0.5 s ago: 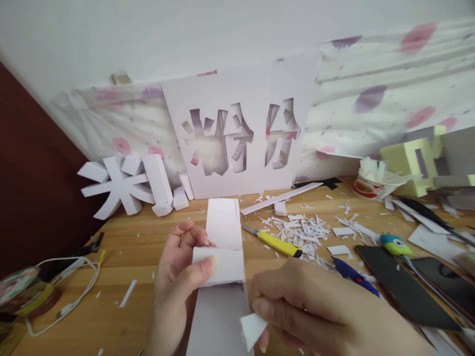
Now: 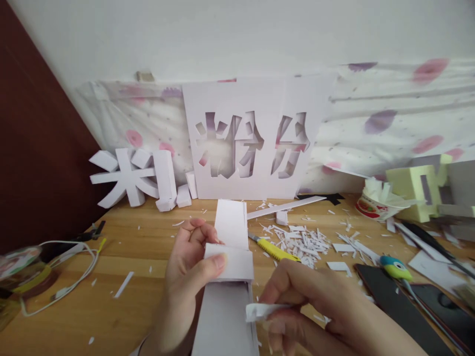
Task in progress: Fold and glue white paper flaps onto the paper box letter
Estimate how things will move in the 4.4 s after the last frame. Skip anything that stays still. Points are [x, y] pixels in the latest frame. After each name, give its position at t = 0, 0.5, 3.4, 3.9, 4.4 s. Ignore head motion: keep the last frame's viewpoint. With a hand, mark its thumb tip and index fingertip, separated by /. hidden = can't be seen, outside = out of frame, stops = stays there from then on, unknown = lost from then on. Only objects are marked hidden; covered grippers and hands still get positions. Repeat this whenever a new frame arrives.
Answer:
white paper box letter: [229, 280] [227, 280] [221, 270] [222, 275] [214, 280]
small white paper scrap: [260, 311] [311, 227] hidden hidden hidden
left hand: [225, 251]/[205, 228] [227, 248]/[206, 229] [216, 241]/[212, 219] [213, 242]/[214, 223] [215, 252]/[202, 219]
right hand: [275, 316]/[272, 330] [326, 242]/[321, 243] unknown

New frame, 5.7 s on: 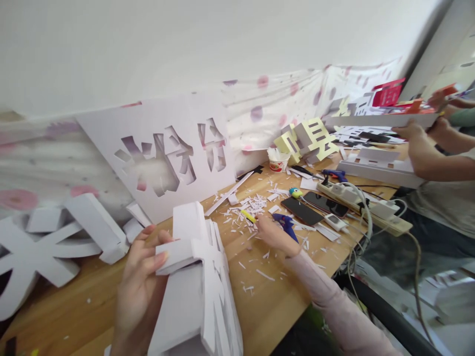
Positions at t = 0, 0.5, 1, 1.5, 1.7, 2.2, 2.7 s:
white paper box letter: [194, 280] [189, 291] [195, 286] [199, 282] [200, 278] [202, 277] [203, 280]
yellow utility knife: [249, 217] [250, 234] [249, 235] [257, 193] [262, 197] [244, 260] [237, 260]
left hand: [171, 250]/[154, 229] [169, 252]/[153, 231] [181, 247]/[163, 228] [185, 244]/[167, 228] [180, 242]/[168, 230] [189, 239]/[167, 232] [190, 239]/[170, 233]
right hand: [247, 227]/[248, 221] [246, 243]/[248, 238] [246, 241]/[248, 235] [252, 200]/[255, 197] [251, 203]/[256, 207] [241, 272]/[245, 267] [231, 269]/[241, 265]

